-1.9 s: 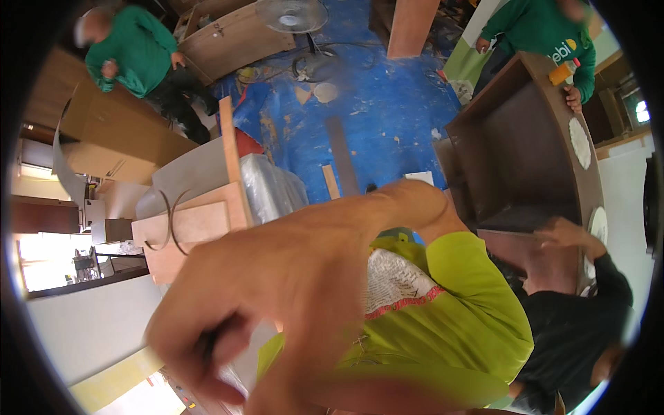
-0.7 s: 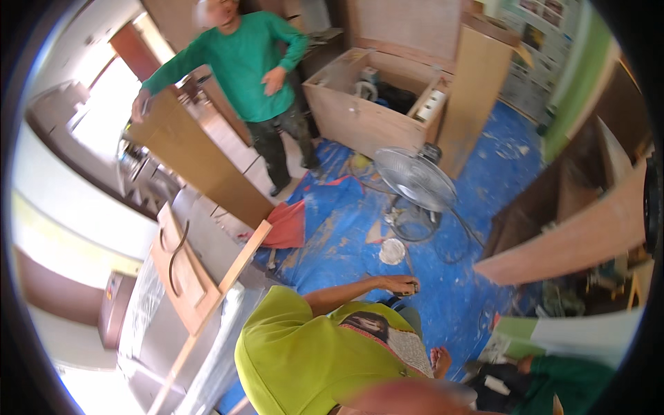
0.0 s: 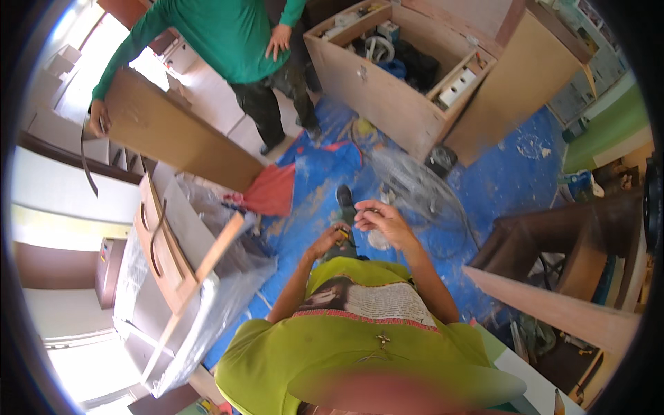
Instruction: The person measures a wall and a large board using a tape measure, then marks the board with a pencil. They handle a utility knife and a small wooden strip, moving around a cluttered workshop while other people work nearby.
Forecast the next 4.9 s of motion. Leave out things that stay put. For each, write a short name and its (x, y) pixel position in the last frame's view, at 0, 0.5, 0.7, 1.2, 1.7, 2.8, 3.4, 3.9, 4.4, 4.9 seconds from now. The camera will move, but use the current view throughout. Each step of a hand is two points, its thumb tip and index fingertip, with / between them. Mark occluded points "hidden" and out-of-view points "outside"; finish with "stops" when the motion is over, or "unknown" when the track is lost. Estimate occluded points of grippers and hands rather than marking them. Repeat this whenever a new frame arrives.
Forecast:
yellow and black tape measure: (342, 234) (285, 150) (275, 153) (282, 133) hidden (310, 116) (313, 140) (320, 181) (317, 216) (300, 291)
left hand: (344, 235)/(350, 231) (285, 146)/(291, 147) (275, 151)/(280, 150) (284, 130)/(286, 133) (285, 113)/(286, 117) (301, 109)/(305, 114) (306, 136)/(304, 138) (314, 179)/(310, 183) (315, 215)/(312, 215) (298, 292)/(295, 292)
right hand: (368, 213)/(359, 208) (352, 80)/(348, 80) (340, 63)/(337, 64) (370, 22)/(367, 21) outside (318, 55)/(315, 57) (300, 103)/(298, 106) (285, 162)/(285, 167) (241, 208)/(240, 212) (215, 227)/(217, 225)

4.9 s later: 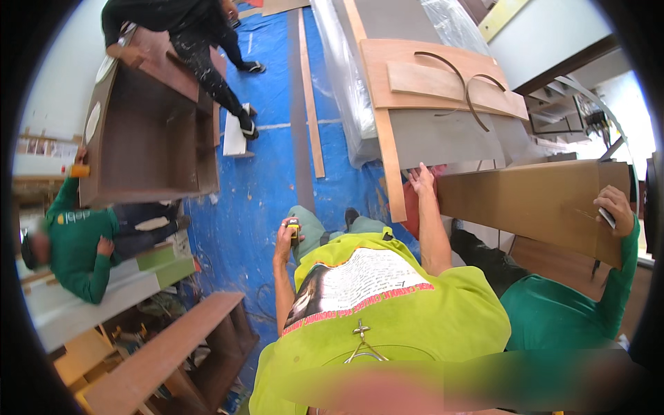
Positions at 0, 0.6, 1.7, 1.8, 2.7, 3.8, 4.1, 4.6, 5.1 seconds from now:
yellow and black tape measure: (294, 228) (231, 157) (273, 41) (274, 39) (287, 11) outside outside (291, 17) (269, 45)
left hand: (293, 228)/(297, 220) (232, 154)/(239, 151) (276, 38)/(283, 38) (278, 36)/(285, 37) (288, 8)/(295, 13) outside outside/(317, 7) (290, 16)/(295, 26) (268, 48)/(267, 56)
right hand: (420, 162)/(422, 163) (395, 141)/(402, 139) (339, 33)/(344, 33) (345, 32)/(350, 32) (319, 36)/(324, 36) (320, 8)/(324, 13) (308, 3)/(312, 9) (291, 19)/(295, 24) (264, 79)/(273, 86)

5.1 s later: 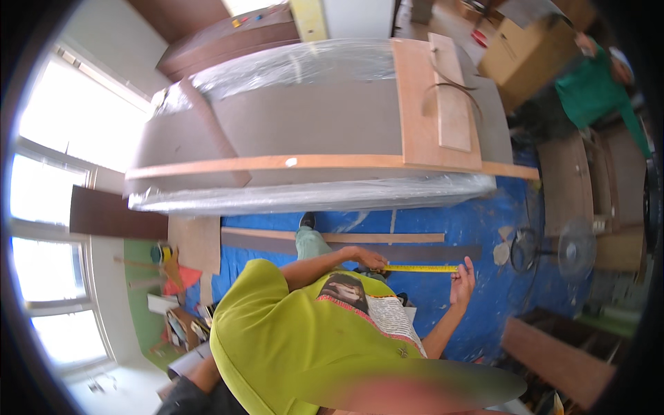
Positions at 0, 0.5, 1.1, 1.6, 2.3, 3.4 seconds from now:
yellow and black tape measure: (380, 268) (320, 220) (222, 216) (175, 236) (118, 229) (119, 160)
left hand: (385, 269)/(384, 272) (325, 222)/(328, 225) (229, 215)/(235, 218) (177, 236)/(181, 237) (119, 228)/(123, 230) (119, 154)/(122, 156)
right hand: (461, 267)/(465, 258) (355, 211)/(355, 209) (245, 186)/(252, 179) (186, 252)/(194, 246) (120, 214)/(123, 217) (113, 167)/(116, 164)

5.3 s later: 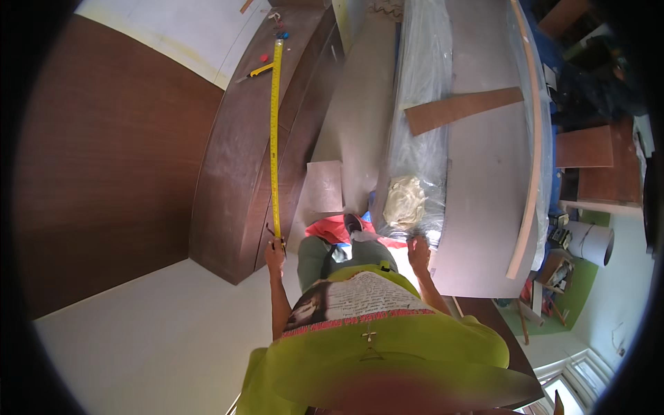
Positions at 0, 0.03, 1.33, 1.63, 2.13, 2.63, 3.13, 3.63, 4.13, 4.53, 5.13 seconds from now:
yellow and black tape measure: (278, 246) (278, 245) (228, 128) (222, 126) (213, 125) (217, 113) (208, 118) (206, 114) stops
left hand: (278, 240)/(283, 241) (277, 236)/(282, 237) (229, 122)/(230, 127) (224, 120)/(225, 124) (216, 126)/(220, 132) (219, 113)/(221, 120) (212, 115)/(211, 124) (209, 115)/(208, 122) (206, 116)/(203, 125) stops
right hand: (408, 241)/(414, 241) (409, 241)/(414, 241) (257, 79)/(257, 83) (240, 71)/(240, 77) (243, 52)/(244, 56) (247, 48)/(249, 51) (245, 47)/(246, 51) (241, 46)/(243, 50) (238, 46)/(239, 49) stops

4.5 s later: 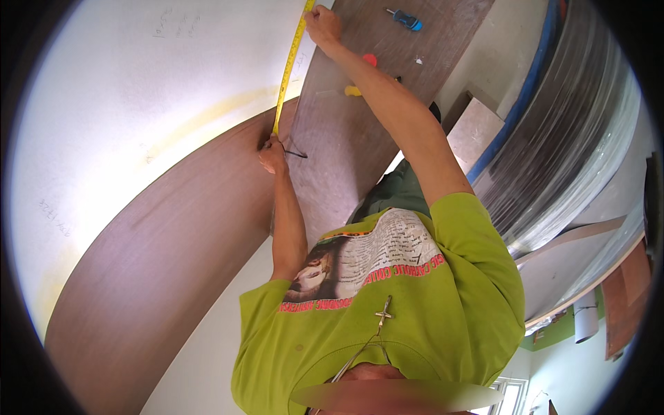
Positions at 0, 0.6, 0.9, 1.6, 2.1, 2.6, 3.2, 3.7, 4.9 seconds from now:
yellow and black tape measure: (272, 144) (272, 145) (282, 151) (304, 161) (304, 161) (288, 151) (265, 153) (264, 147) (264, 147)
left hand: (274, 134)/(272, 140) (273, 136)/(272, 142) (284, 143)/(285, 145) (305, 157)/(309, 157) (302, 156)/(305, 156) (286, 148)/(284, 150) (264, 148)/(263, 149) (263, 141)/(262, 143) (261, 138)/(258, 141)
right hand: (305, 14)/(309, 17) (305, 16)/(310, 20) (312, 18)/(314, 23) (453, 162)/(444, 164) (422, 169)/(422, 163) (441, 149)/(441, 137) (462, 95)/(461, 85) (457, 53)/(454, 45) outside

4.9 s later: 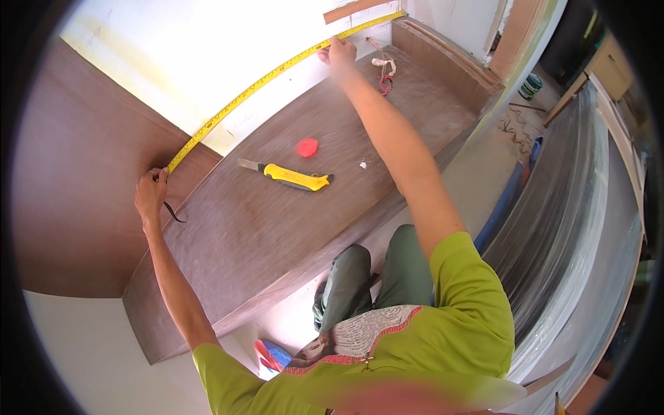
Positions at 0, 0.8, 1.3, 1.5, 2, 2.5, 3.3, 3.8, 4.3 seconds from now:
yellow and black tape measure: (160, 176) (163, 169) (164, 168) (164, 168) (165, 167) (165, 167) (224, 247) (277, 296) (256, 335)
left hand: (165, 168)/(161, 173) (172, 162)/(166, 170) (173, 161)/(166, 169) (173, 161)/(166, 169) (173, 162)/(167, 171) (173, 161)/(167, 170) (239, 241)/(238, 243) (305, 296)/(309, 279) (274, 360)/(285, 337)
right hand: (334, 36)/(330, 42) (336, 34)/(336, 39) (337, 34)/(334, 39) (337, 34)/(334, 39) (338, 34)/(336, 39) (340, 34)/(338, 39) (342, 188)/(338, 194) (296, 330)/(304, 322) outside

